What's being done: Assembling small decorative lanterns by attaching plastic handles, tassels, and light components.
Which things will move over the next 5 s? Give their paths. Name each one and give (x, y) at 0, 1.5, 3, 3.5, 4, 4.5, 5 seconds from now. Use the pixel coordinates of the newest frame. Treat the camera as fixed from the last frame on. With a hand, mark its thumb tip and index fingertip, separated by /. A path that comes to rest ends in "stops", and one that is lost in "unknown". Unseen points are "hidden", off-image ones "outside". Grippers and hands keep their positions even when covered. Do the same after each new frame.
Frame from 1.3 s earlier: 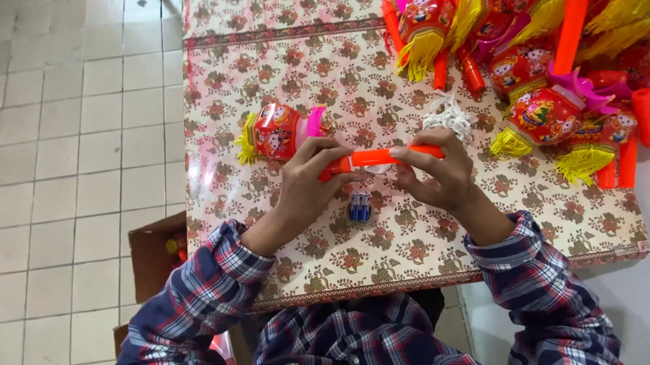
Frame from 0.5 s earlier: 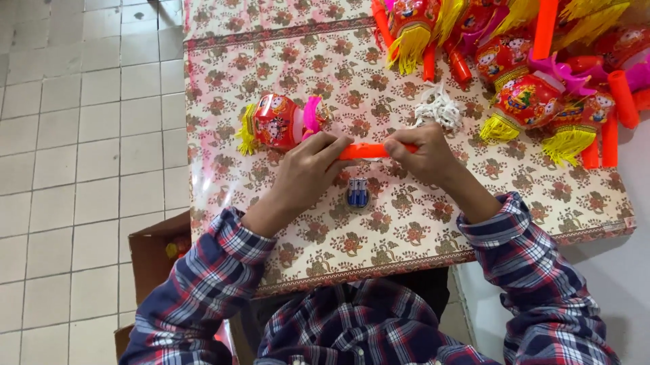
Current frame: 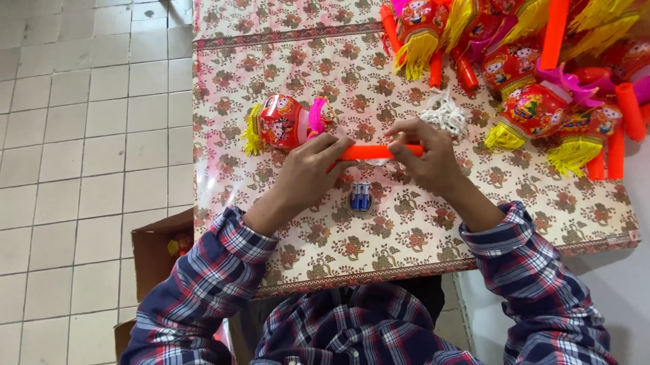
red lantern with pink roof and yellow fringe: (285, 123) (285, 123) (297, 123) (323, 136) (323, 137) (327, 140) (336, 145)
orange plastic lantern handle: (368, 152) (362, 157) (404, 120) (387, 139) (374, 150) stops
white frayed cloth: (444, 115) (444, 115) (444, 115) (444, 115) (425, 133) (398, 127) (412, 128)
left hand: (353, 161)/(353, 142) (360, 167)/(353, 150) (308, 117)/(297, 99) (297, 112)/(325, 124) (299, 114)/(321, 116) (298, 122)/(317, 124) (314, 121)/(314, 120)
right hand: (389, 149)/(389, 135) (370, 165)/(373, 147) (401, 132)/(400, 115) (380, 137)/(390, 112) (398, 144)/(408, 110) (411, 122)/(398, 117) (412, 107)/(415, 103)

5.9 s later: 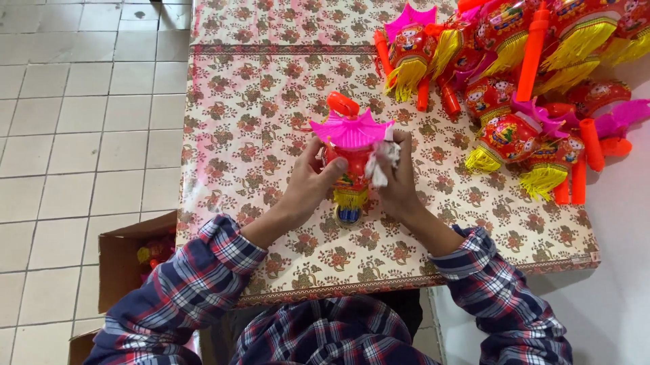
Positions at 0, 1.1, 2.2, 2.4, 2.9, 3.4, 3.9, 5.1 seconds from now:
red lantern with pink roof and yellow fringe: (350, 158) (349, 157) (342, 139) (340, 137) (349, 149) (345, 139) (341, 135) (349, 151)
white frayed cloth: (384, 160) (383, 165) (362, 171) (372, 163) (375, 171) (385, 158) (368, 163) (381, 151)
left hand: (347, 160)/(344, 134) (333, 150)/(339, 128) (336, 148)/(323, 130) (346, 152)/(329, 125) (355, 163)/(333, 135) (340, 152)/(326, 120) (348, 161)/(332, 119) (345, 164)/(334, 133)
right hand: (381, 157)/(380, 146) (378, 166)/(365, 148) (356, 178)/(366, 162) (368, 163)/(373, 151) (362, 174)/(376, 169) (373, 163)/(385, 155) (363, 171)/(373, 162) (376, 152)/(382, 143)

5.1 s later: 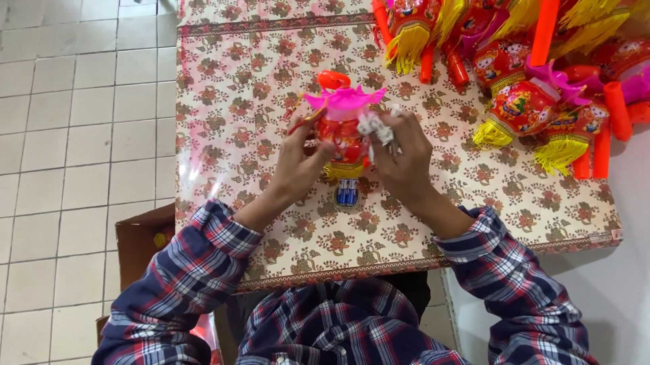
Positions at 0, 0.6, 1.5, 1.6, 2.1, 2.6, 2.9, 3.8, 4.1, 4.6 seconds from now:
red lantern with pink roof and yellow fringe: (343, 132) (346, 136) (362, 135) (359, 136) (351, 126) (355, 128) (327, 109) (348, 130) (349, 143) (359, 164)
orange plastic lantern handle: hidden hidden hidden hidden (295, 109) (310, 107) (277, 89) (308, 100) (326, 111) (342, 123)
white frayed cloth: (377, 131) (374, 138) (407, 122) (403, 128) (383, 147) (395, 131) (382, 132) (403, 132) (398, 147) (384, 155)
left hand: (338, 146)/(329, 113) (344, 141)/(332, 112) (354, 151)/(354, 117) (351, 146)/(346, 110) (355, 154)/(330, 110) (353, 150)/(335, 112) (325, 126)/(304, 93) (337, 148)/(333, 120) (350, 163)/(352, 138) (346, 183)/(353, 160)
right hand: (373, 132)/(379, 122) (364, 138)/(367, 134) (397, 118)/(388, 118) (391, 119)/(384, 125) (371, 135)/(375, 134) (392, 129)/(394, 124) (379, 132)/(382, 129) (393, 122)/(399, 124) (383, 142)/(391, 138) (380, 158)/(384, 153)

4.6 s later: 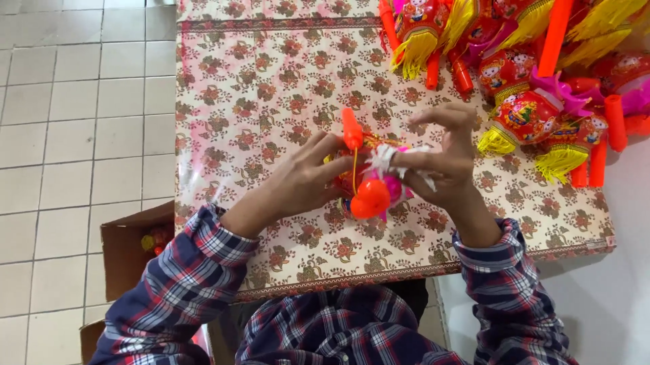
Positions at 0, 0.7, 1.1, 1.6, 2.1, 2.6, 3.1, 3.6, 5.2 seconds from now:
red lantern with pink roof and yellow fringe: (368, 170) (348, 121) (322, 89) (432, 113) (401, 119) (239, 144) outside (152, 262) hidden
orange plastic lantern handle: (351, 129) (284, 117) (221, 105) (326, 102) (325, 103) (179, 146) outside (126, 265) hidden
white frayed cloth: (394, 162) (447, 122) (401, 134) (391, 170) stops
left hand: (353, 190)/(362, 166) (343, 163)/(331, 112) (302, 110)/(305, 79) (358, 150)/(319, 77) (319, 131)/(339, 114) (188, 180)/(177, 150) outside (138, 273)/(133, 271) (189, 157)/(187, 146)
right hand: (391, 165)/(395, 160) (444, 106)/(467, 98) (389, 128)/(396, 100) (463, 133)/(473, 82) (417, 152)/(434, 80) (265, 166)/(259, 106) outside (156, 259)/(157, 244) unknown

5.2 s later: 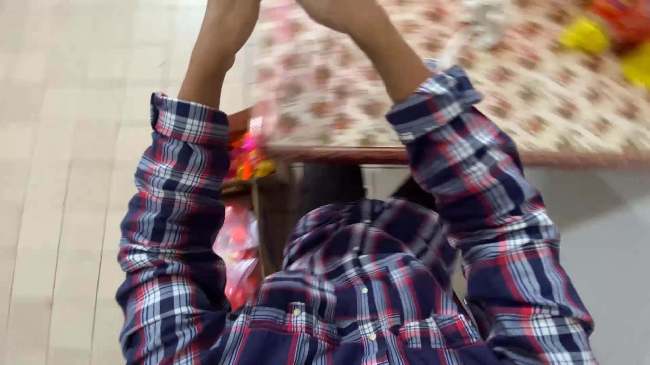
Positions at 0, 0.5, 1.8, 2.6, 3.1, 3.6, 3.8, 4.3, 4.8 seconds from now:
red lantern with pink roof and yellow fringe: (620, 15) hidden outside outside outside outside stops
orange plastic lantern handle: hidden hidden hidden (491, 3) (461, 24) (429, 20) (428, 17) (420, 25) (415, 20)
red lantern with pink roof and yellow fringe: hidden hidden (636, 4) outside stops
left hand: outside (560, 11)/outside (493, 7)/outside (346, 9)/outside outside (413, 33)/outside (417, 23)/outside (405, 36)/(403, 16) (404, 24)/(409, 5)

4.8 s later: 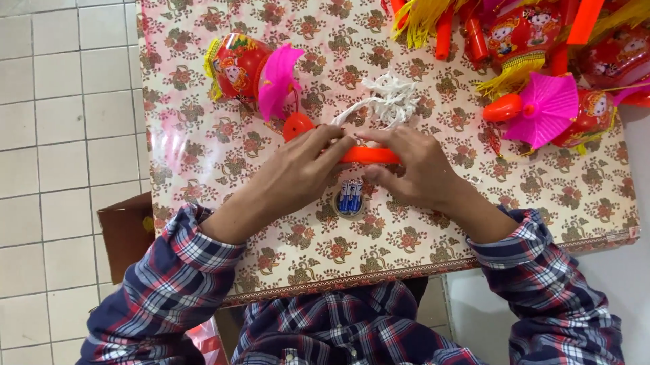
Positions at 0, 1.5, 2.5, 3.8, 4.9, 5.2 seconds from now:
orange plastic lantern handle: (361, 154) (375, 152) (346, 172) (354, 179) (380, 181) (360, 176)
bunch of blue batteries: (350, 197) (350, 197) (391, 174) (372, 188) (359, 182) hidden
left hand: (347, 164)/(351, 141) (348, 169)/(360, 131) (357, 185)/(350, 166) (367, 199)/(371, 167) (343, 205)/(342, 173) (349, 193)/(344, 165)
right hand: (365, 168)/(363, 141) (373, 155)/(381, 138) (392, 180)/(405, 165) (374, 202)/(380, 195) (385, 186)/(368, 168) (366, 186)/(360, 166)

